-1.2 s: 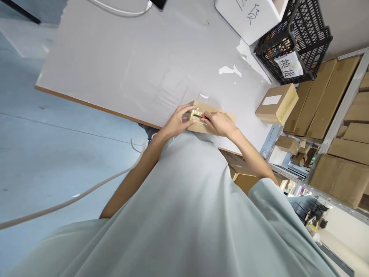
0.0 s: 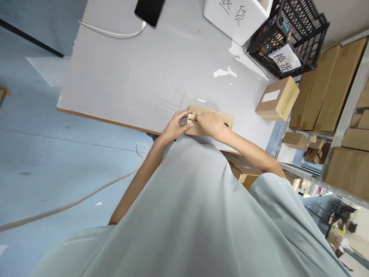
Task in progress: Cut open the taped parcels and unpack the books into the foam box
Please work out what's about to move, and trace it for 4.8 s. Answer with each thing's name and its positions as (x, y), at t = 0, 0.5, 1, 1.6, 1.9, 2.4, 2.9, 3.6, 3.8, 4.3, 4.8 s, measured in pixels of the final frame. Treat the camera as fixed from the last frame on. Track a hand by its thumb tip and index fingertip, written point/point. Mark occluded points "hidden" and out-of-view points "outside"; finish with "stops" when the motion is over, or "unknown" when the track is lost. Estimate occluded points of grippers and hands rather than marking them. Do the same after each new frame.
long taped cardboard box: (210, 120) (210, 123) (194, 119) (192, 118) (192, 119) (192, 118) (186, 117) (216, 120) (214, 120) stops
red and black utility knife: (200, 118) (240, 129) (228, 130) (228, 132) (225, 132) (218, 131) (213, 134) (234, 119) (235, 121) (207, 127) (201, 124)
left hand: (194, 125)/(193, 113) (195, 124)/(192, 112) (184, 109)/(177, 103) (185, 109)/(176, 103) (186, 110)/(178, 104) (188, 108)/(179, 102) (173, 102)/(160, 93) (198, 108)/(195, 102) (201, 108)/(199, 104) (203, 110)/(201, 106) (200, 110)/(202, 108)
right hand: (199, 120)/(198, 122) (232, 128)/(231, 129) (220, 128)/(220, 129) (220, 130)/(219, 130) (221, 131)/(220, 132) (214, 130)/(211, 133) (214, 123)/(211, 128) (234, 119)/(229, 120) (235, 120)/(231, 120) (206, 130)/(203, 121) (202, 129)/(203, 123)

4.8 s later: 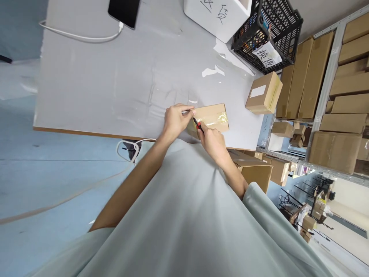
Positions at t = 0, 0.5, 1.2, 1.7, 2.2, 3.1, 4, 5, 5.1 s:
long taped cardboard box: (209, 119) (210, 122) (209, 120) (209, 118) (211, 120) (191, 121) (203, 121) stops
red and black utility knife: (199, 127) (201, 142) (231, 128) (228, 124) (229, 128) (214, 127) (223, 119) (211, 122) (213, 123)
left hand: (196, 113)/(197, 110) (194, 114)/(197, 113) (222, 124)/(225, 118) (221, 124)/(223, 118) (223, 124)/(225, 119) (194, 126)/(199, 118) (189, 125)/(184, 111) (190, 126)/(186, 115) (191, 127)/(186, 115)
right hand: (201, 132)/(200, 125) (204, 144)/(203, 140) (231, 130)/(230, 123) (228, 127)/(227, 120) (231, 133)/(229, 127) (213, 121)/(210, 124) (222, 121)/(220, 117) (207, 123)/(202, 122) (211, 124)/(204, 122)

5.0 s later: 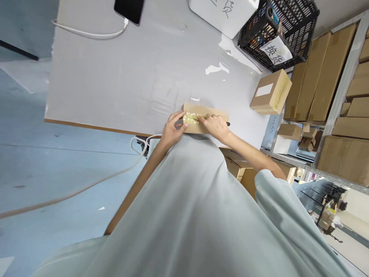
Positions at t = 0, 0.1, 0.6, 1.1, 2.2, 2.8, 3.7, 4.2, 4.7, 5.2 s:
long taped cardboard box: (204, 119) (204, 120) (192, 121) (187, 121) (179, 117) (209, 124) (213, 123) (213, 123) (214, 122) (210, 127)
red and black utility knife: (211, 121) (213, 122) (211, 126) (222, 133) (214, 134) (231, 124) (206, 129) (204, 140) (238, 126) (231, 135)
left hand: (189, 124)/(186, 112) (190, 125)/(186, 113) (178, 117)/(173, 106) (184, 113)/(174, 99) (159, 103)/(148, 90) (195, 116)/(193, 111) (201, 113)/(200, 113) (198, 112)/(200, 113) (198, 111)/(199, 107) (223, 130)/(225, 129)
right hand: (206, 121)/(202, 120) (210, 123)/(204, 120) (211, 127)/(203, 124) (220, 133)/(214, 130) (209, 127)/(209, 133) (228, 125)/(228, 120) (206, 132)/(205, 125) (206, 146)/(206, 143) (236, 126)/(234, 124) (231, 136)/(228, 131)

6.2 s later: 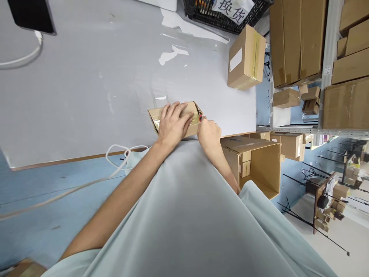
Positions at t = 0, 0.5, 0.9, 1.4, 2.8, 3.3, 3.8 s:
long taped cardboard box: (175, 120) (174, 118) (175, 120) (174, 121) (160, 120) (173, 110) (179, 120)
red and black utility knife: (201, 119) (202, 129) (206, 132) (203, 130) (213, 126) stops
left hand: (192, 120)/(196, 116) (190, 119)/(194, 113) (192, 122)/(194, 115) (192, 121)/(192, 116) (118, 127)/(122, 114) unknown
right hand: (205, 126)/(203, 126) (203, 134)/(202, 129) (206, 136)/(205, 128) (202, 136)/(205, 127) (185, 113)/(181, 119) (199, 106)/(197, 102) (183, 106)/(180, 93)

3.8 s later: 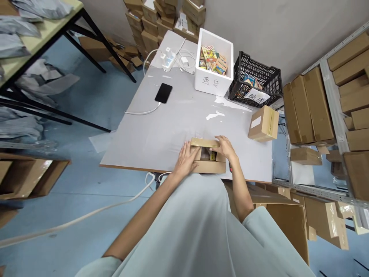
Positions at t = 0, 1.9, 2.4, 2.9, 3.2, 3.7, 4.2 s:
long taped cardboard box: (208, 156) (213, 152) (213, 151) (211, 149) stops
small yellow and green book: (211, 155) (212, 154) (214, 154) (212, 152) (218, 142) (205, 132) (207, 140)
left hand: (196, 164)/(199, 147) (220, 155)/(217, 152) (217, 151)/(213, 149) unknown
right hand: (214, 147)/(214, 138) (217, 160)/(221, 152) (219, 159)/(223, 152) (216, 161)/(215, 153) (218, 148)/(215, 149) (214, 144)/(217, 138) (210, 147)/(206, 149)

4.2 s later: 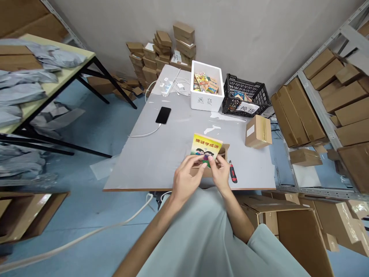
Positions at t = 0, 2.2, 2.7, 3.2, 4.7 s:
long taped cardboard box: (211, 162) (211, 162) (211, 162) (211, 162) (187, 158)
small yellow and green book: (205, 150) (193, 151) (218, 151) (205, 167) hidden
left hand: (203, 163)/(204, 155) (194, 151)/(200, 150) (220, 167)/(226, 168) (201, 168)/(199, 167) unknown
right hand: (209, 156)/(205, 159) (197, 164)/(194, 162) (206, 144)/(208, 146) (212, 168)/(209, 171) (207, 162)/(206, 163)

